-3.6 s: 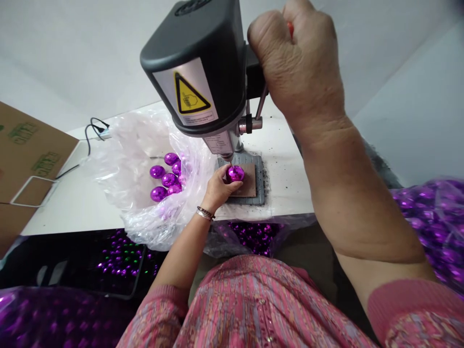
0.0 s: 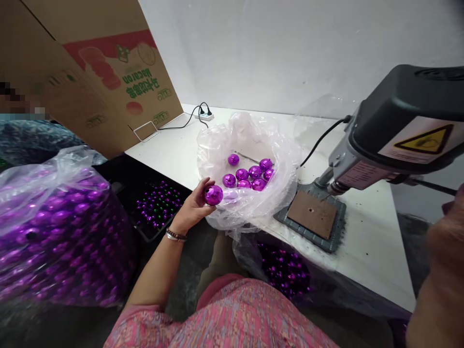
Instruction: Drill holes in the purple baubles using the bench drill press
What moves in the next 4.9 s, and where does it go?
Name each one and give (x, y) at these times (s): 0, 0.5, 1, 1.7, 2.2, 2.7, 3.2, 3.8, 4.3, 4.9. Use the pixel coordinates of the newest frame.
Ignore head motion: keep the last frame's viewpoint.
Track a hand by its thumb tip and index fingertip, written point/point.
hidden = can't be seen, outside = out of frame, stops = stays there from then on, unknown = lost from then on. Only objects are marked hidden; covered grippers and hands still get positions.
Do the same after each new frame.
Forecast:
drill press lever with red knob: hidden hidden outside outside outside outside outside (460, 224) (435, 230) outside
purple bauble: (214, 195) (143, 187) hidden hidden hidden hidden hidden hidden hidden hidden
purple bauble: (229, 181) (229, 181) (232, 179) (305, 204) (311, 200) (314, 200) (317, 203) (318, 204) (317, 205) (314, 224)
left hand: (216, 206)/(210, 176) (154, 176)/(161, 176) (237, 182)/(232, 181) (311, 205)/(304, 200) (319, 202)/(309, 197) (320, 204)/(313, 196) (319, 211)/(315, 193) (320, 213)/(318, 195) (318, 212)/(316, 194) (315, 237)/(319, 217)

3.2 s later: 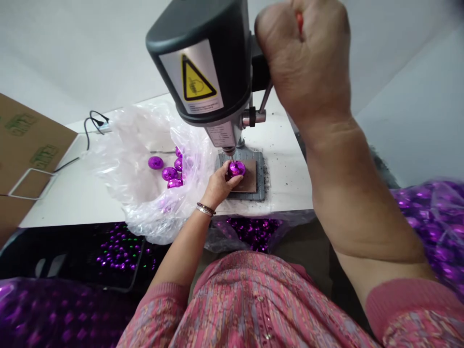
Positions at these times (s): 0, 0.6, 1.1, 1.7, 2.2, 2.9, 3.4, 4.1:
drill press lever with red knob: (299, 23) (279, 152) (276, 164) (296, 89) (302, 91) (300, 55) (296, 20) (300, 34)
purple bauble: (237, 169) (238, 169) (238, 171) (237, 192) hidden hidden hidden hidden
purple bauble: (170, 174) (170, 174) (170, 174) (170, 174) (169, 174) (225, 176) (230, 171) (236, 168)
left hand: (240, 176)/(234, 161) (242, 177)/(236, 161) (241, 177)/(234, 161) (240, 203)/(239, 182) (173, 171)/(168, 172) (228, 181)/(223, 165) (234, 178)/(229, 164) (239, 178)/(234, 158)
right hand: (267, 10)/(298, 30) (263, 149)/(266, 150) (263, 158)/(262, 156) (273, 72)/(276, 92) (274, 83)/(274, 97) (271, 45)/(291, 67) outside/(294, 27) (263, 22)/(296, 41)

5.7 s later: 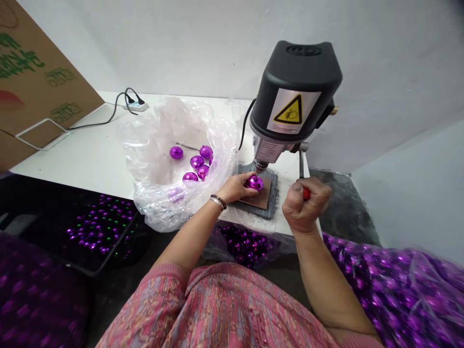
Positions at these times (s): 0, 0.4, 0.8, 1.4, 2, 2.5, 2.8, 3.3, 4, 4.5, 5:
drill press lever with red knob: (305, 193) (351, 149) (351, 151) (349, 154) (345, 142) (365, 93) (368, 95) (367, 113) (318, 183) (315, 187) (358, 139)
purple bauble: (254, 184) (252, 201) hidden hidden hidden hidden hidden hidden hidden hidden hidden
purple bauble: (190, 178) (190, 178) (191, 177) (202, 171) (242, 185) (248, 180) (252, 180) (253, 181) (255, 182) stops
left hand: (257, 192)/(257, 175) (252, 213)/(257, 192) (192, 169)/(188, 168) (196, 167)/(206, 164) (245, 192)/(241, 176) (250, 184)/(247, 174) (253, 187)/(250, 172) (256, 190)/(254, 173) (257, 191)/(257, 177) (255, 191)/(255, 174) (255, 194)/(254, 178)
right hand: (298, 184)/(297, 187) (334, 136)/(333, 144) (327, 142)/(333, 147) (326, 144)/(329, 149) (326, 125)/(334, 138) (356, 78)/(365, 98) (360, 77)/(368, 99) (347, 94)/(362, 116) (307, 175)/(309, 173) (303, 181)/(304, 177) (341, 133)/(332, 145)

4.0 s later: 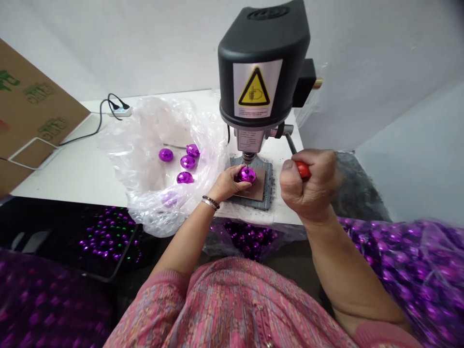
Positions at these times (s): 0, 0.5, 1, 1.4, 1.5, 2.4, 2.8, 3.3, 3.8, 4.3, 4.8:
drill press lever with red knob: (302, 170) (300, 175) (337, 115) (338, 119) (337, 120) (350, 72) (350, 53) (346, 50) (350, 60) (350, 77) (327, 132)
purple bauble: (185, 178) (185, 178) (185, 178) (185, 178) (185, 178) (229, 188) (236, 179) (241, 173) (243, 176) (247, 176) (248, 175)
left hand: (250, 184)/(249, 168) (249, 184)/(247, 166) (248, 187)/(246, 171) (197, 188)/(205, 173) (174, 169)/(177, 164) (236, 201)/(232, 174) (240, 186)/(234, 172) (244, 182)/(240, 167) (247, 185)/(243, 165) (249, 184)/(248, 166) (250, 184)/(248, 164)
right hand: (290, 162)/(291, 160) (287, 169)/(288, 165) (317, 110)/(311, 125) (318, 109)/(311, 118) (315, 111)/(311, 118) (320, 59)/(337, 83) (326, 30)/(341, 65) (332, 22)/(341, 62) (322, 39)/(345, 68) (323, 58)/(336, 81) (305, 123)/(316, 132)

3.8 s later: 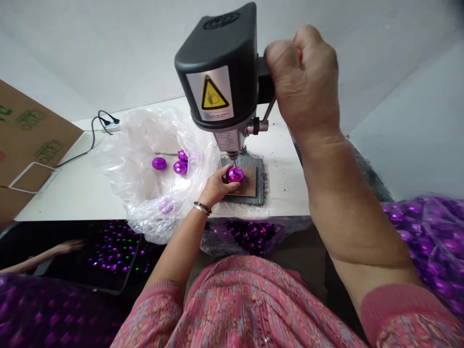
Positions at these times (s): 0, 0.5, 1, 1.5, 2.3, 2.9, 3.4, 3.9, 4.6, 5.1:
drill press lever with red knob: (300, 57) (301, 73) (289, 126) (277, 163) (290, 130) (291, 123) (292, 116) (291, 122) (290, 116) (302, 50)
purple bauble: (166, 205) (166, 205) (166, 205) (166, 205) (166, 205) (166, 205) (166, 198) (152, 183) (163, 196) (217, 186)
left hand: (239, 184)/(234, 165) (241, 182)/(238, 165) (242, 182)/(238, 163) (242, 182)/(239, 164) (240, 183)/(238, 166) (167, 184)/(172, 180) (171, 199)/(172, 192) (157, 187)/(148, 175) (168, 198)/(166, 188) (222, 186)/(219, 178)
right hand: (273, 41)/(296, 66) (274, 58)/(289, 78) (268, 121)/(280, 127) (265, 157)/(266, 157) (271, 131)/(273, 138) unknown

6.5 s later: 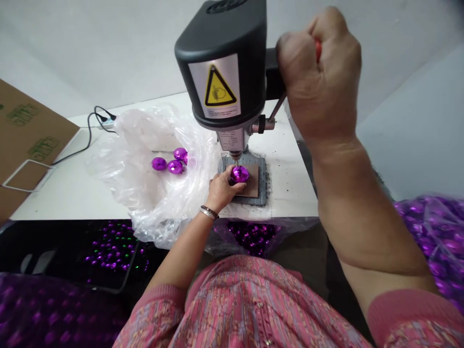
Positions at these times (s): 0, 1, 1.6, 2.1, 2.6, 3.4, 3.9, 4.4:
drill press lever with red knob: (317, 50) (286, 168) (289, 166) (298, 144) (310, 117) (314, 37) (314, 37) (317, 55)
purple bauble: (240, 175) (239, 174) (239, 176) (243, 250) hidden hidden hidden hidden
purple bauble: (175, 167) (175, 167) (175, 167) (175, 167) (176, 165) (231, 174) (234, 172) (240, 173)
left hand: (245, 184)/(237, 167) (244, 183)/(239, 168) (243, 183)/(239, 169) (187, 184)/(193, 168) (179, 165)/(175, 168) (236, 178)/(235, 172) (239, 178)/(235, 168) (244, 182)/(239, 165)
right hand: (288, 30)/(311, 59) (270, 162)/(272, 161) (275, 155)/(276, 157) unknown

